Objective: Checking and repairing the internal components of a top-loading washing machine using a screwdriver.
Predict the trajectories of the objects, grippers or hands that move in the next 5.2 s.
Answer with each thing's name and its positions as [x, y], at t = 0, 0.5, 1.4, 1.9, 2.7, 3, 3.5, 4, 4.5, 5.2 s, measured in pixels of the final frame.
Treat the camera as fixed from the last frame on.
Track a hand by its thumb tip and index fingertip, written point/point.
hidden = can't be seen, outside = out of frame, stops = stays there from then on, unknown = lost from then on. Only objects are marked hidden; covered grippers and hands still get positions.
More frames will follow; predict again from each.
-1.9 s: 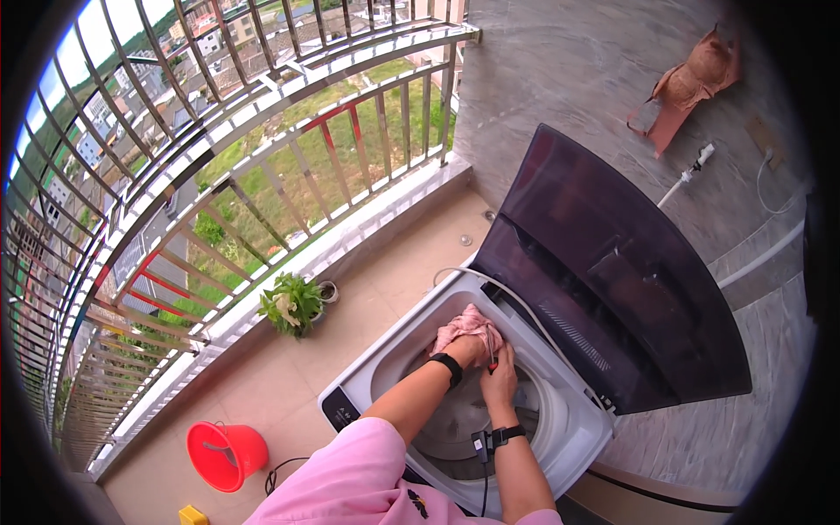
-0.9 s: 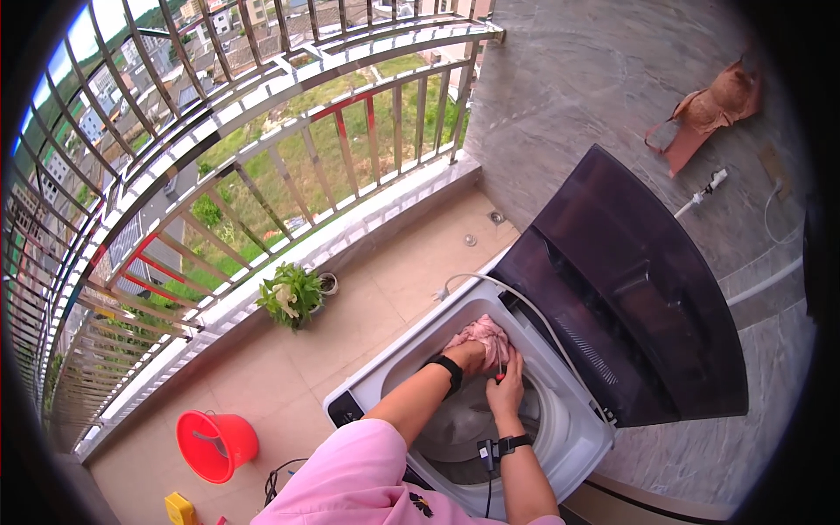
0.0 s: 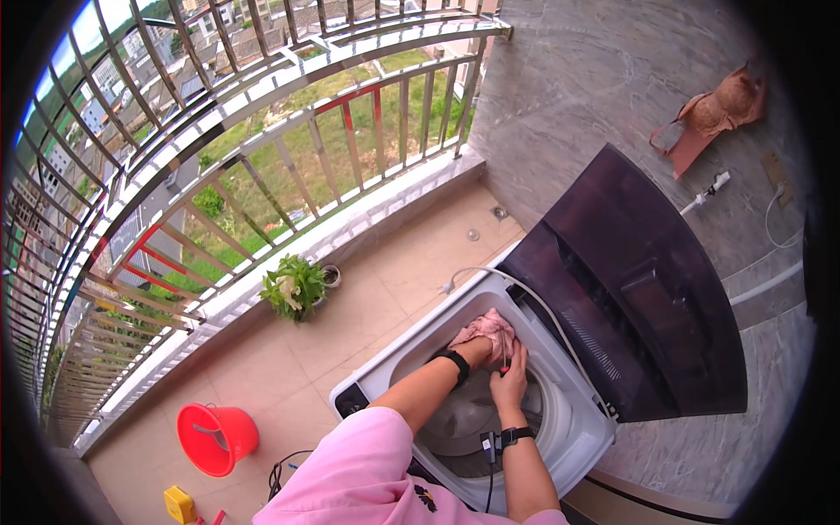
pink cloth: [487, 331] [491, 331] [484, 334] [487, 335] [493, 334] [487, 335] [479, 343] [470, 322] [475, 335] [473, 343]
left hand: [481, 318]/[493, 317] [495, 317]/[507, 320] [500, 341]/[496, 336] [502, 339]/[494, 330] [510, 346]/[500, 342] [508, 338]/[500, 330] [491, 347]/[486, 346] [488, 345]/[495, 323] [456, 322]/[481, 316] [482, 358]/[491, 329]

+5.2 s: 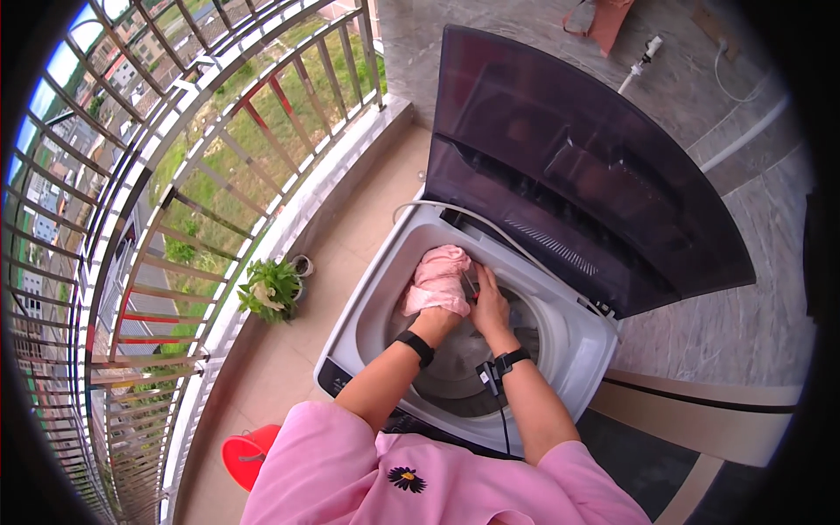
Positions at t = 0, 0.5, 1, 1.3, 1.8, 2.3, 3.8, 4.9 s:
pink cloth: [440, 280] [442, 276] [428, 303] [439, 276] [439, 274] [439, 273] [418, 286] [423, 270]
screwdriver with black and red handle: [475, 297] [477, 294] [475, 296] [477, 300] [493, 305] [485, 290] [456, 264] [470, 280]
left hand: [453, 291]/[452, 259] [463, 289]/[457, 278] [451, 308]/[441, 293] [462, 286]/[453, 275] [464, 283]/[461, 273] [476, 277]/[477, 271] [442, 380]/[445, 373] [442, 329]/[438, 291]
right hand: [473, 300]/[479, 265] [475, 302]/[480, 266] [477, 303]/[479, 264] [473, 303]/[480, 264] [490, 328]/[498, 304] [486, 304]/[490, 281] [455, 271]/[460, 262] [473, 292]/[480, 281]

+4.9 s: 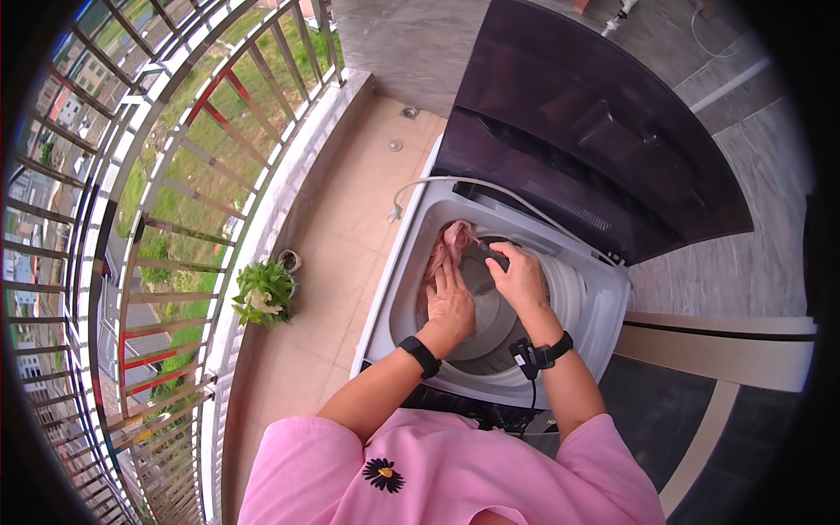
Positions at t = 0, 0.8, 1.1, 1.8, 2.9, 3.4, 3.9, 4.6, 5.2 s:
pink cloth: [446, 251] [443, 260] [440, 256] [444, 249] [442, 262] [442, 262] [456, 265] [440, 259] [431, 282]
screwdriver with black and red handle: [486, 249] [468, 251] [446, 242] [450, 243] [466, 252] [438, 241] [500, 272] [562, 363] [578, 363]
left hand: [461, 302]/[449, 265] [464, 329]/[457, 318] [457, 327]/[452, 304] [456, 304]/[447, 280] [462, 382]/[457, 374] [454, 382]/[448, 375] [454, 318]/[456, 292] [447, 260]/[446, 229] [422, 279]/[416, 266]
right hand: [490, 262]/[495, 249] [468, 260]/[471, 247] [450, 250]/[452, 242] [455, 259]/[458, 245] [466, 262]/[469, 248] [441, 250]/[444, 240] [497, 283]/[501, 272] [562, 382]/[571, 368] [576, 381]/[586, 369]

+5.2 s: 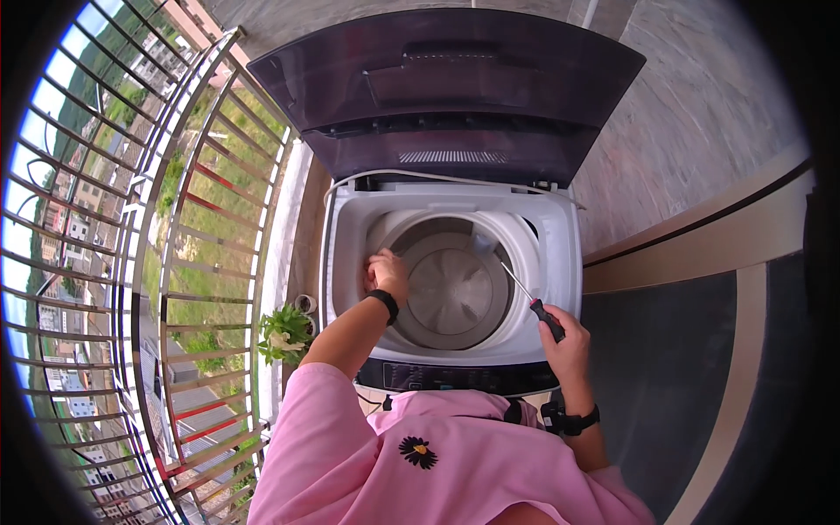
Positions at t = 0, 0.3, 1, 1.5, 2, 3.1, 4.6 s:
pink cloth: [370, 272] [366, 278] [395, 296] [397, 313] [326, 357] [560, 291] [536, 302]
screwdriver with black and red handle: [535, 304] [531, 291] [538, 280] [529, 284] [567, 308] [600, 304] [597, 304]
left hand: [385, 276]/[378, 267] [382, 285]/[379, 273] [375, 290]/[378, 286] [344, 288]/[349, 275] [310, 338]/[310, 317] [402, 231]/[371, 231] [423, 230]/[389, 219]
right hand: [542, 325]/[548, 308] [538, 311]/[543, 294] [543, 299]/[550, 283] [536, 306]/[541, 289] [557, 334]/[563, 308] [592, 324]/[566, 304] [573, 332]/[561, 303]

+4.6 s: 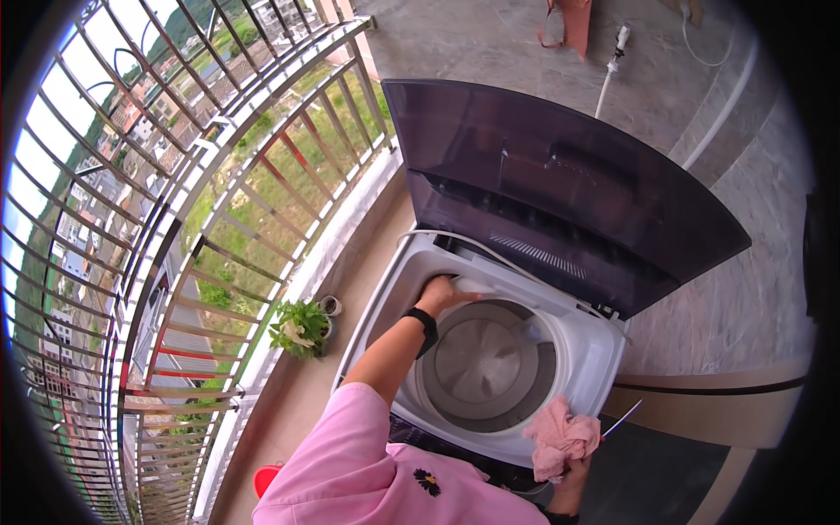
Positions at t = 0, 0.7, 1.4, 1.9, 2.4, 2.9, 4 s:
pink cloth: [560, 437] [561, 435] [568, 433] [566, 434] [567, 435] [567, 435] [508, 401]
screwdriver with black and red handle: [602, 437] [603, 432] [610, 428] [608, 428] [609, 428] [609, 431] [537, 385]
left hand: [479, 302]/[450, 275] [484, 298]/[457, 277] [476, 282]/[461, 276] [483, 293]/[460, 275] [487, 281]/[468, 274] [475, 275]/[467, 275] [459, 277]/[462, 280]
right hand: [571, 455]/[572, 423] [569, 440]/[572, 435] [573, 435]/[573, 437] [569, 434]/[570, 429] [576, 441]/[578, 429] [574, 443]/[581, 424] [515, 412]/[526, 390]

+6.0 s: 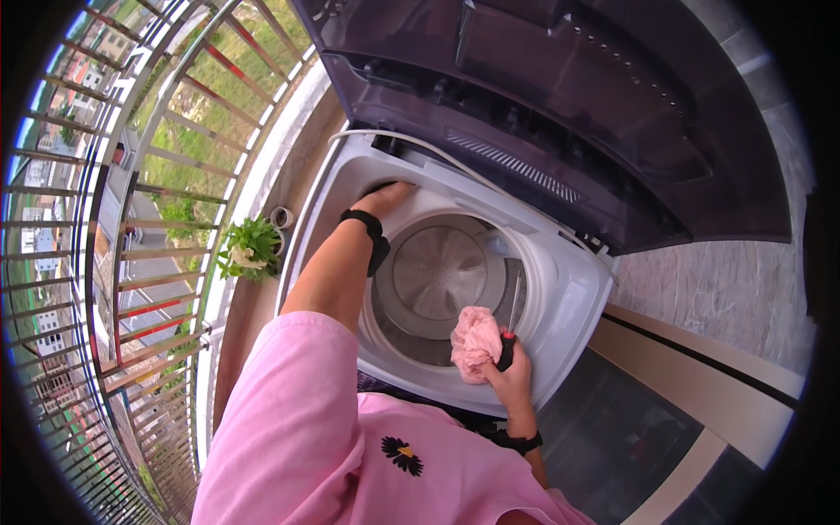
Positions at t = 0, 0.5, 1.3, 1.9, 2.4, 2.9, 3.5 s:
left hand: [409, 175]/[419, 183] [411, 177]/[414, 180] [406, 182]/[412, 185] [392, 183]/[398, 186] [386, 183]/[391, 184] [384, 179]/[388, 182] [383, 179]/[384, 181]

